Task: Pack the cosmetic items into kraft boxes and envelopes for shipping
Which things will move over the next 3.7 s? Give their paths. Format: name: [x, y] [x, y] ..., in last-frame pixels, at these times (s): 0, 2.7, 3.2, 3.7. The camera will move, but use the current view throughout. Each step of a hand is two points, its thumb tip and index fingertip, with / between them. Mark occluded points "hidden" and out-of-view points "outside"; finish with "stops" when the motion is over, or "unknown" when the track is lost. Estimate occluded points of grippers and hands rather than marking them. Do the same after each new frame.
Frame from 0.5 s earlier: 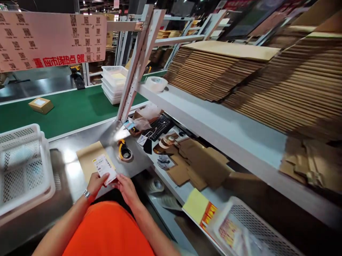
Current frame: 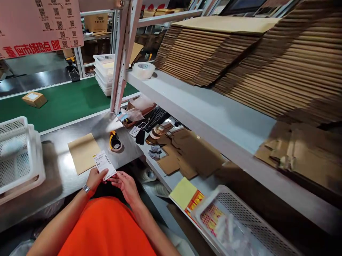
white shipping label: [105, 166] [106, 161] [91, 158] hidden
left hand: [111, 170]/[108, 172] [96, 176]/[100, 177] [73, 179]/[75, 179] [64, 181]/[66, 182]
right hand: [117, 172]/[115, 174] [99, 165]/[101, 168] [95, 163]/[97, 163] [87, 160]/[87, 153]

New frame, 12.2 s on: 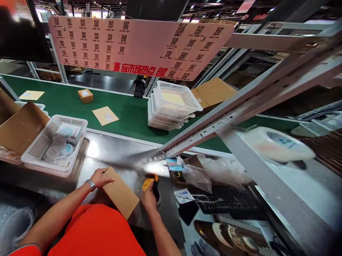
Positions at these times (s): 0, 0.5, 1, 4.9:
yellow tape dispenser: [152, 186] [122, 186] [124, 188] [148, 182]
small kraft box: [121, 192] [114, 194] [111, 194] [113, 171]
flat light blue cosmetic box: [69, 131] [69, 131] [69, 131] [66, 117]
left hand: [114, 181]/[113, 175] [114, 177]/[114, 174] [114, 164]/[113, 177] [61, 122]/[55, 118]
right hand: [141, 187]/[148, 182] [131, 187]/[125, 185] [135, 193]/[128, 190] [131, 170]/[136, 166]

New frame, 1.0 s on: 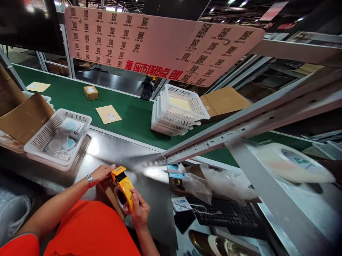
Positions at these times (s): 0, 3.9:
yellow tape dispenser: [123, 188] [147, 185]
small kraft box: [110, 193] [114, 170]
flat light blue cosmetic box: [72, 128] [71, 112]
left hand: [114, 163]/[113, 176] [65, 116]/[60, 111]
right hand: [133, 194]/[126, 190] [131, 170]/[136, 168]

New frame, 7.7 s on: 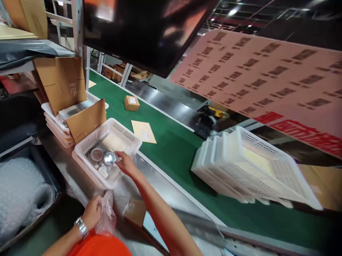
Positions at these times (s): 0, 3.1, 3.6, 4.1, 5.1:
clear bubble wrap pouch: [107, 213] [119, 220] [122, 228] [203, 232] [181, 232]
round blue cosmetic jar: [109, 159] [116, 225] hidden hidden hidden
left hand: [102, 206]/[101, 206] [109, 217]/[118, 199] [109, 226]/[107, 218] [190, 238]/[183, 227] [172, 230]/[175, 227]
right hand: [116, 164]/[113, 154] [121, 222]/[126, 214] [132, 246]/[133, 229] [173, 246]/[172, 233] [194, 243]/[186, 233]

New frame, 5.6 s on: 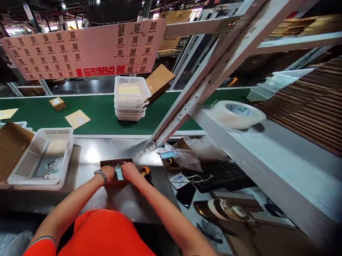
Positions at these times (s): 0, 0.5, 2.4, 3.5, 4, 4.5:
yellow tape dispenser: [146, 174] [146, 174] [146, 174] [146, 174] [146, 174] [143, 181]
small kraft box: [116, 174] [116, 174] [110, 175] [111, 176] [110, 177] [110, 181]
left hand: [111, 173]/[112, 171] [116, 178]/[117, 177] [108, 168]/[111, 166] [106, 176]/[100, 168] [102, 170]/[101, 165] [102, 171]/[102, 167]
right hand: [124, 169]/[122, 170] [123, 170]/[121, 171] [125, 171]/[122, 163] [121, 170]/[119, 171] [120, 176]/[121, 171] [130, 176]/[137, 173]

